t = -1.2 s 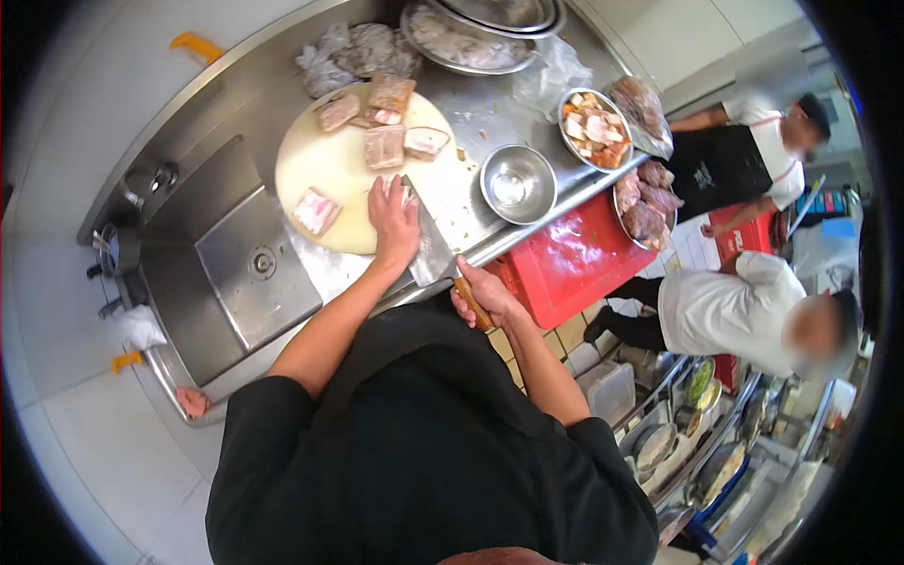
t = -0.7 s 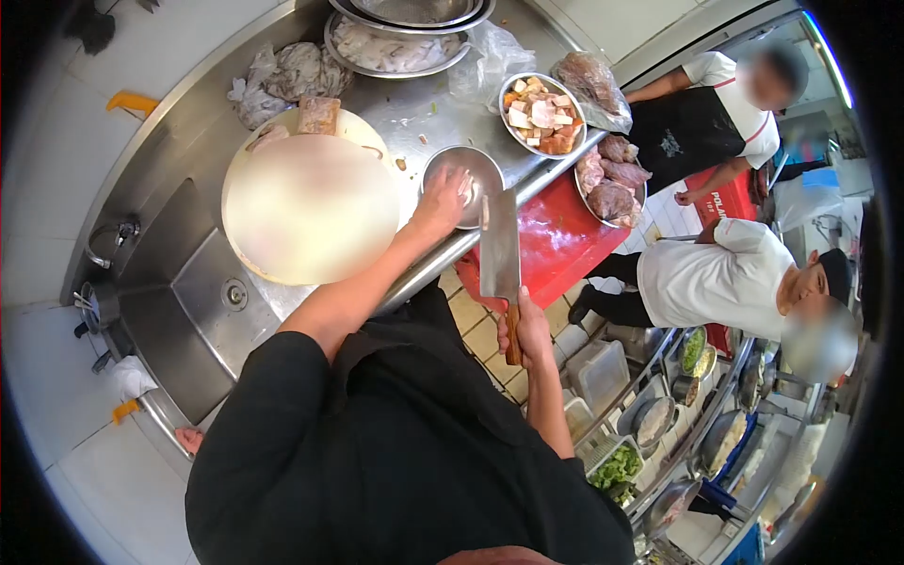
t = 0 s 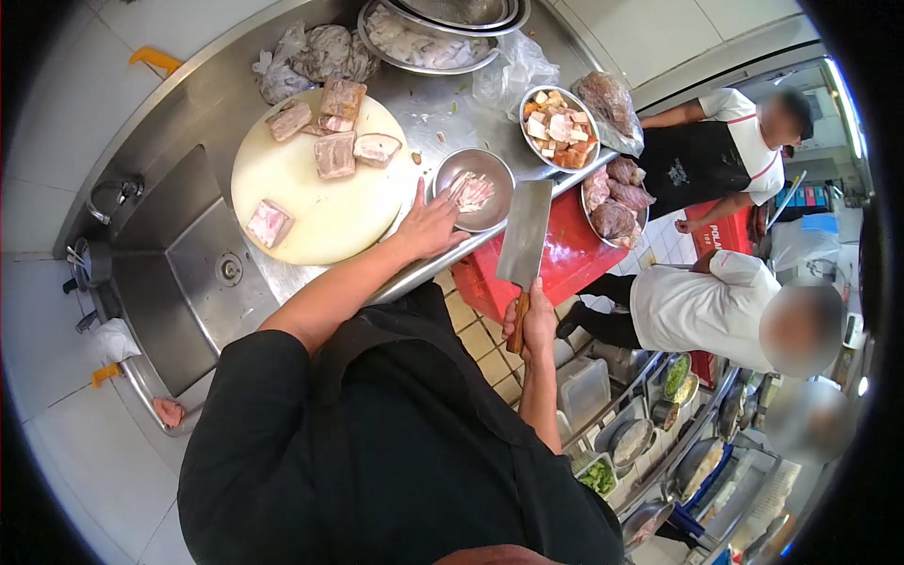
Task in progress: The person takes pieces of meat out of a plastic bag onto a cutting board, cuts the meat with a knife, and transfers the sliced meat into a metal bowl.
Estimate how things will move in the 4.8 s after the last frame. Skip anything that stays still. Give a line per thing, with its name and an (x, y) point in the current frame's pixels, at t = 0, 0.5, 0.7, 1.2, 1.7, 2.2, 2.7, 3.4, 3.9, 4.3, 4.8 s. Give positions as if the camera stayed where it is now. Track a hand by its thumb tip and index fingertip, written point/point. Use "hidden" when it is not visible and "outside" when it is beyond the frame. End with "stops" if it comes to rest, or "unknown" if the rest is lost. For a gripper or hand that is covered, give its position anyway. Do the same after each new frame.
cleaver with wooden handle: (524, 254) (433, 262) (409, 257) (407, 254) (406, 253) (403, 252) (349, 256) (325, 250) (324, 242) (316, 232) (323, 233)
block of pork belly: (268, 223) (275, 220) (279, 215) (297, 221) (302, 221) (320, 225) (315, 231) (306, 250) (309, 248) stops
left hand: (467, 236)/(456, 205) (288, 226)/(259, 195) (285, 235)/(260, 199) (293, 242)/(285, 190) (300, 241)/(282, 195) (318, 243)/(310, 218) (317, 249)/(308, 234) stops
right hand: (539, 278)/(515, 302) (444, 310)/(447, 313) (418, 299)/(425, 302) (413, 298)/(422, 304) (411, 297)/(420, 300) (409, 298)/(420, 297) (366, 301)/(376, 277) (361, 292)/(371, 286) (361, 282)/(373, 276) (347, 265)/(362, 270) (350, 266)/(364, 275)

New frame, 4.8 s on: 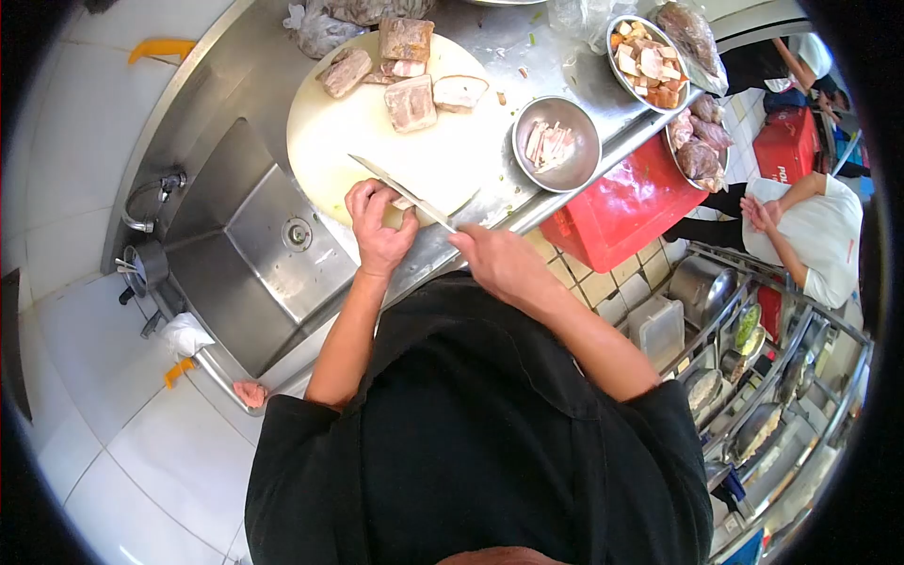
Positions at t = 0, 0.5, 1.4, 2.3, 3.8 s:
block of pork belly: (395, 209) (391, 196) (384, 205) (383, 202) (345, 183)
left hand: (408, 213)/(396, 196) (397, 202)/(388, 187) (400, 204)/(385, 185) (399, 204)/(386, 187) (336, 197)/(324, 181)
right hand: (455, 238)/(468, 244) (458, 235)/(469, 247) (471, 258)/(483, 264) (444, 236)/(463, 239) (455, 212)/(473, 233)

